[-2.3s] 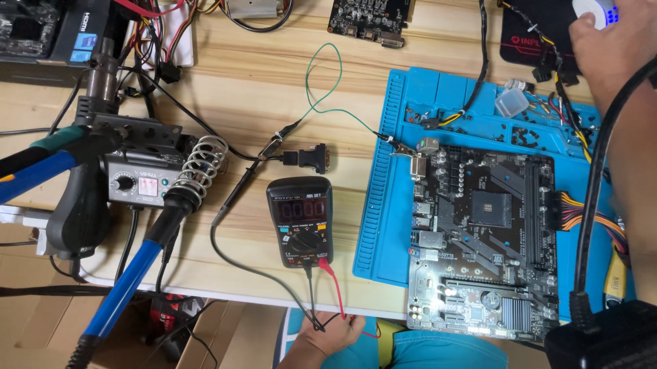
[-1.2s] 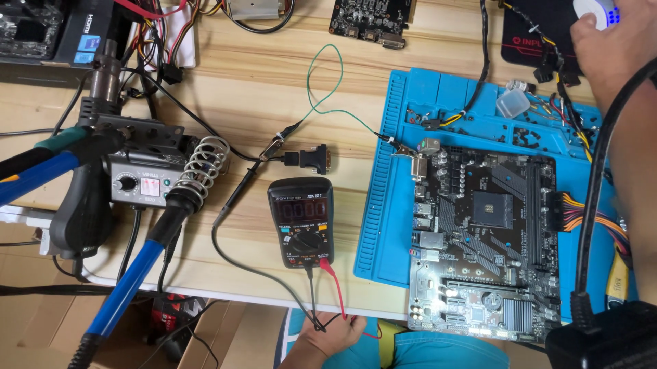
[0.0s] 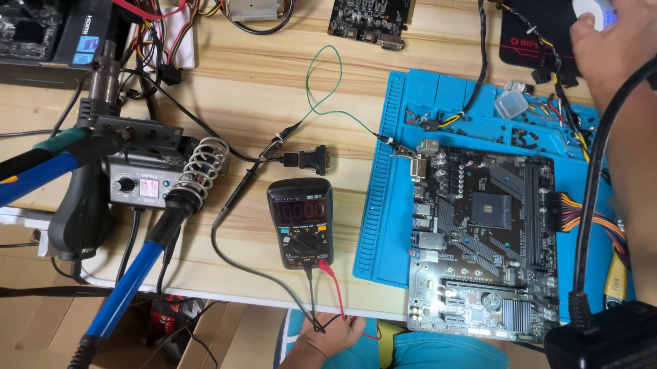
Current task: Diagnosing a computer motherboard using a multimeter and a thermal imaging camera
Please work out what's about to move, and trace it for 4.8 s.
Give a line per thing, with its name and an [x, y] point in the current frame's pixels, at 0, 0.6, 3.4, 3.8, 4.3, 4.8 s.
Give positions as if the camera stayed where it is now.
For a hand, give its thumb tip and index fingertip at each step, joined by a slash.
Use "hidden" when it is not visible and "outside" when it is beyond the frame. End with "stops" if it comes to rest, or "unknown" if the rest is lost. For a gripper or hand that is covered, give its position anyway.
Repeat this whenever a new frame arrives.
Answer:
microscope with black ring light: [608, 344] [608, 344] hidden [569, 239] [505, 221] [478, 224]
left hand: [358, 313]/[349, 321] [357, 313]/[349, 322] [371, 305]/[370, 293] [370, 305]/[367, 293] [368, 306]/[362, 295] [368, 308]/[360, 300]

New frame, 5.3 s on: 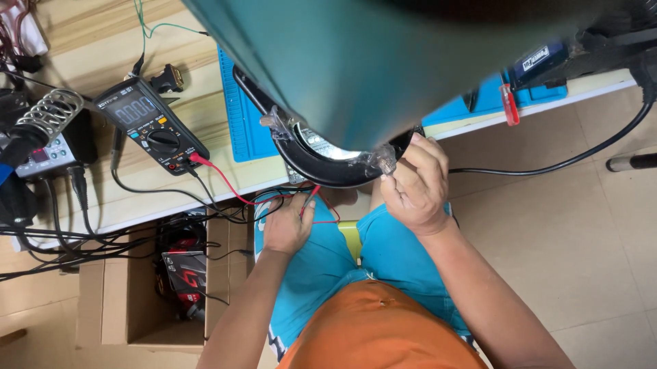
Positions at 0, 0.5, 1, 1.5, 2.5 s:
microscope with black ring light: [344, 92] [348, 79] [360, 76] [399, 53] [496, 97]
right hand: [387, 171]/[390, 163] [382, 171]/[385, 164] [384, 169]/[382, 166] [383, 173]/[380, 163] outside

